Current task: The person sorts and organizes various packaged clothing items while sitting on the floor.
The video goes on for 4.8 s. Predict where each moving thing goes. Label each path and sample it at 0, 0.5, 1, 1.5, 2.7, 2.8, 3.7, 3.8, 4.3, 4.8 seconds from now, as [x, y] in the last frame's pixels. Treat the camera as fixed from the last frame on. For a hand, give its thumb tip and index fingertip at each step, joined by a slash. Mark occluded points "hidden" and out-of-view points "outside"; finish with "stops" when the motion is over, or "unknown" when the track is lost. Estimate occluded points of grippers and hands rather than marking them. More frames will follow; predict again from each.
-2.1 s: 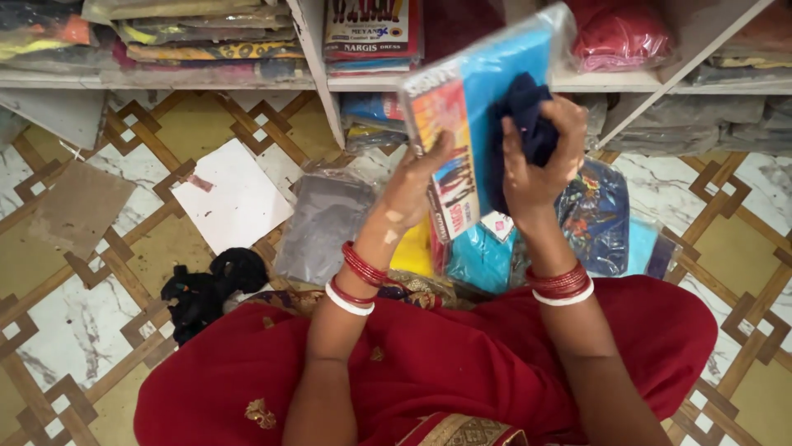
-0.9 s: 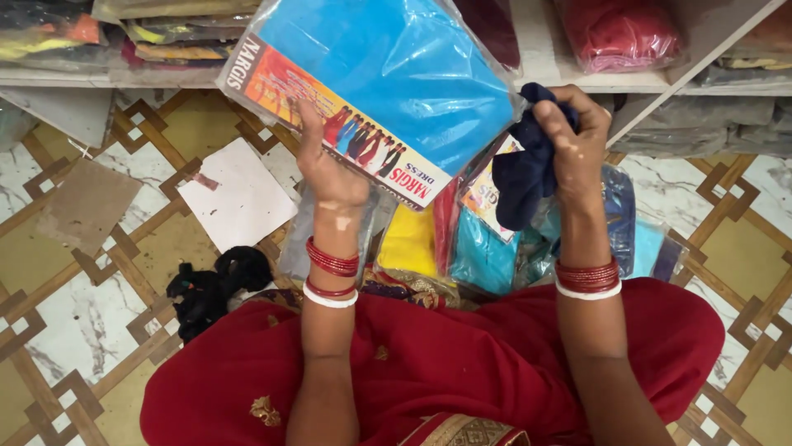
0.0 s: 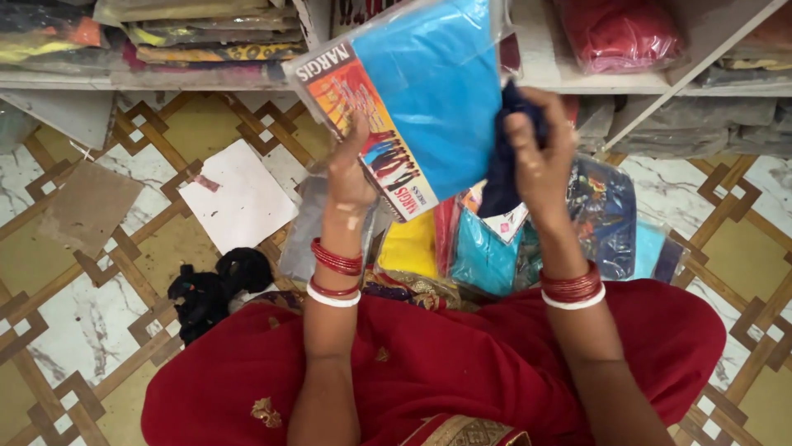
light blue Nargis garment packet: [406, 97] [373, 83] [385, 76] [387, 73] [492, 149] [496, 152] [382, 77] [386, 87] [444, 79] [403, 42]
navy blue wiping cloth: [514, 142] [505, 177] [470, 167] [574, 138] [533, 130] [565, 130] [438, 201] [431, 215] [467, 194] [474, 168]
left hand: [359, 116]/[370, 81] [303, 123]/[309, 76] [398, 127]/[387, 100] [365, 121]/[370, 93] [488, 175]/[492, 153] [482, 178]/[485, 143] [364, 123]/[359, 111] [366, 114]/[362, 100] [463, 153]/[447, 134] [393, 82]/[374, 81]
right hand: [510, 115]/[515, 100] [481, 162]/[506, 132] [449, 172]/[451, 166] [571, 162]/[636, 120] [541, 124]/[557, 81] [585, 112]/[613, 70] [439, 154]/[441, 147] [432, 162]/[431, 157] [470, 151]/[464, 149] [478, 141]/[473, 136]

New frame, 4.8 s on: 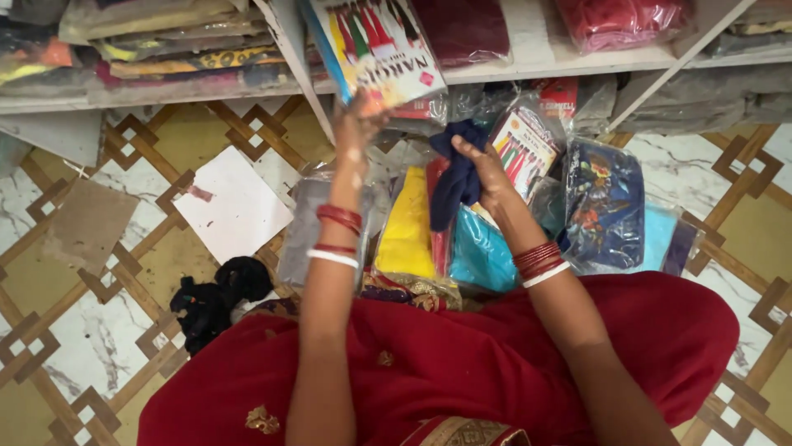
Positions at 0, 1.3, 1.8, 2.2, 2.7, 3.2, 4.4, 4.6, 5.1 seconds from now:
light blue Nargis garment packet: [371, 43] [347, 28] stops
navy blue wiping cloth: [455, 167] [583, 117] [529, 165] [505, 174] [459, 144] [483, 138] [460, 152] [509, 129] [400, 181]
maroon Nargis garment packet: [520, 151] [510, 168] [509, 177] [489, 203] [436, 181] [435, 178] [422, 204] [426, 187] [412, 131]
left hand: [364, 85]/[347, 84] [474, 189]/[467, 174] [477, 208]/[471, 190] [473, 192]/[471, 178] [448, 159]/[443, 138] [462, 167]/[439, 112] [454, 185]/[453, 141] [413, 170]/[416, 127] [379, 166]/[355, 128]
right hand: [456, 140]/[453, 133] [625, 77]/[619, 80] [532, 142]/[568, 136] [502, 153]/[522, 144] [455, 138]/[468, 107] [507, 145]/[513, 118] [439, 167]/[466, 122] [507, 127]/[535, 97] [386, 220]/[379, 204]

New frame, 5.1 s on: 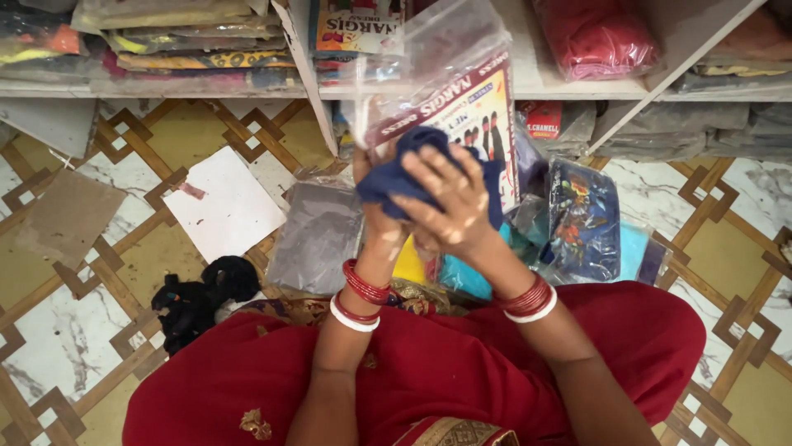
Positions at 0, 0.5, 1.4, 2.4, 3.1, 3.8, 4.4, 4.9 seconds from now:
navy blue wiping cloth: [415, 171] [480, 134] [492, 150] [486, 172] [481, 147] [507, 158] [521, 162] [483, 175]
maroon Nargis garment packet: [439, 118] [371, 119] [404, 131] [379, 127] [385, 92] [476, 131] [478, 150] [453, 175]
left hand: [396, 155]/[373, 119] [296, 138]/[299, 99] [331, 125]/[353, 107] [282, 142]/[304, 119] [433, 198]/[401, 134] [408, 144]/[427, 131] [427, 156]/[440, 130] [463, 186]/[475, 159]
right hand: [398, 208]/[394, 191] [476, 136]/[482, 110] [506, 123]/[511, 103] [459, 164]/[477, 125] [464, 153]/[467, 143] [500, 138]/[529, 114] [533, 134]/[558, 98] [462, 168]/[501, 155]

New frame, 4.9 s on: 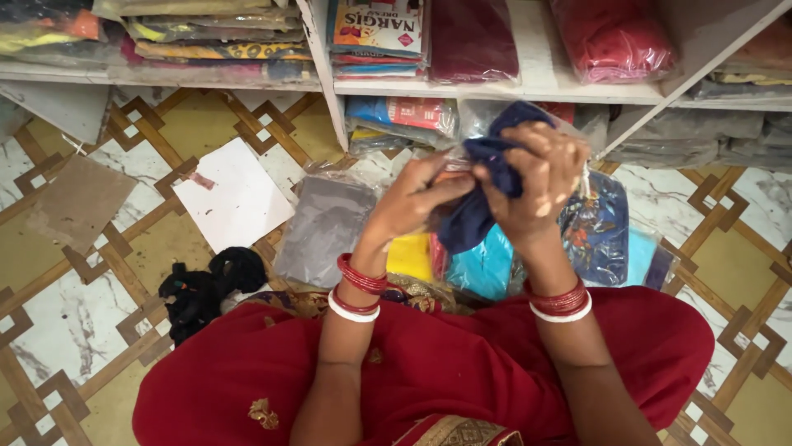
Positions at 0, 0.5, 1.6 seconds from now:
navy blue wiping cloth: [491, 173] [503, 167] [531, 181]
maroon Nargis garment packet: [460, 173] [457, 179] [446, 165]
left hand: [470, 184]/[483, 158] [460, 176]/[470, 142] [407, 146]/[410, 115]
right hand: [470, 166]/[510, 154] [492, 142]/[511, 131] [536, 122]/[556, 106]

